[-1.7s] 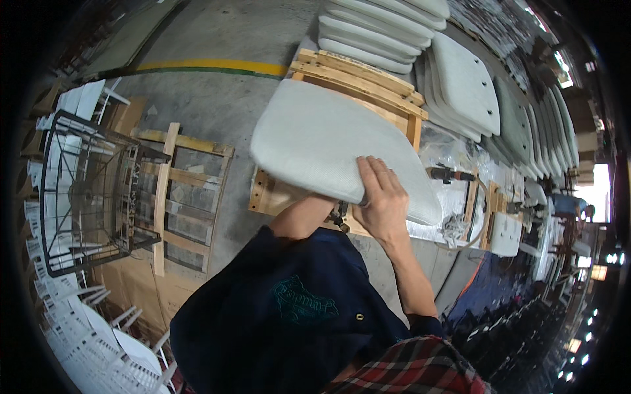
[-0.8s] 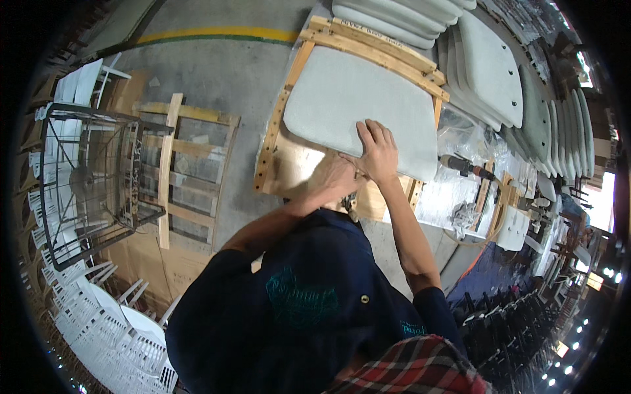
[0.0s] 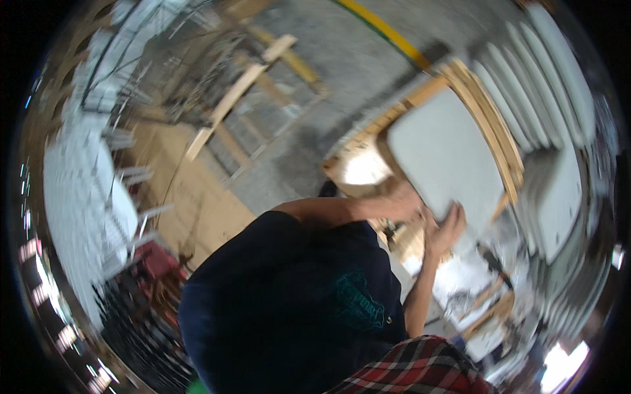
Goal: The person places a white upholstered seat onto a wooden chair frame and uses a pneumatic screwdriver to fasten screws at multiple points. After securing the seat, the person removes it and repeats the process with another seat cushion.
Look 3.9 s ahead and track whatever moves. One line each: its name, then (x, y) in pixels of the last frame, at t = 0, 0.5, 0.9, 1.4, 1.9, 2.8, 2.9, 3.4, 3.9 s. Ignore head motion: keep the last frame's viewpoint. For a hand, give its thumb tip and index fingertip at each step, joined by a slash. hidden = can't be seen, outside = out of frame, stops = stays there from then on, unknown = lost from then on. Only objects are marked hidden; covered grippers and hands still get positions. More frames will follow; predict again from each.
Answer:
white upholstered seat cushion: (449, 163) (456, 164) (451, 164) (458, 162) (455, 156) (456, 161) (460, 162) (449, 165) (464, 152)
left hand: (421, 219)/(424, 201) (434, 216)/(425, 206) (428, 217)/(431, 193) (418, 208)/(409, 201) (421, 204)/(417, 190) (431, 163)/(441, 144) (431, 171)/(440, 151) (438, 188)/(450, 164) (433, 147)/(451, 136)
right hand: (428, 210)/(455, 203) (439, 206)/(467, 195) (446, 196)/(464, 194) (445, 182)/(461, 183) (444, 170)/(461, 170) (431, 172)/(443, 179) (430, 177)/(441, 181) (448, 189)/(455, 186) (426, 171)/(435, 170)

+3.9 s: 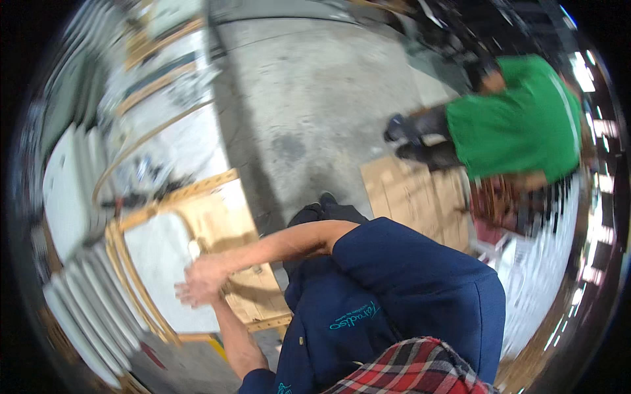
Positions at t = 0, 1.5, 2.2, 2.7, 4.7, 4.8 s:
white upholstered seat cushion: (166, 271) (186, 260) (182, 260) (177, 258) stops
left hand: (192, 270)/(175, 280) (190, 245)/(174, 262) (191, 247)/(176, 263) (182, 251)/(167, 267) unknown
right hand: (205, 290)/(196, 279) (230, 248)/(210, 233) (204, 151)/(200, 139) (204, 152)/(204, 141) (209, 191)/(202, 168) (209, 191)/(202, 168)

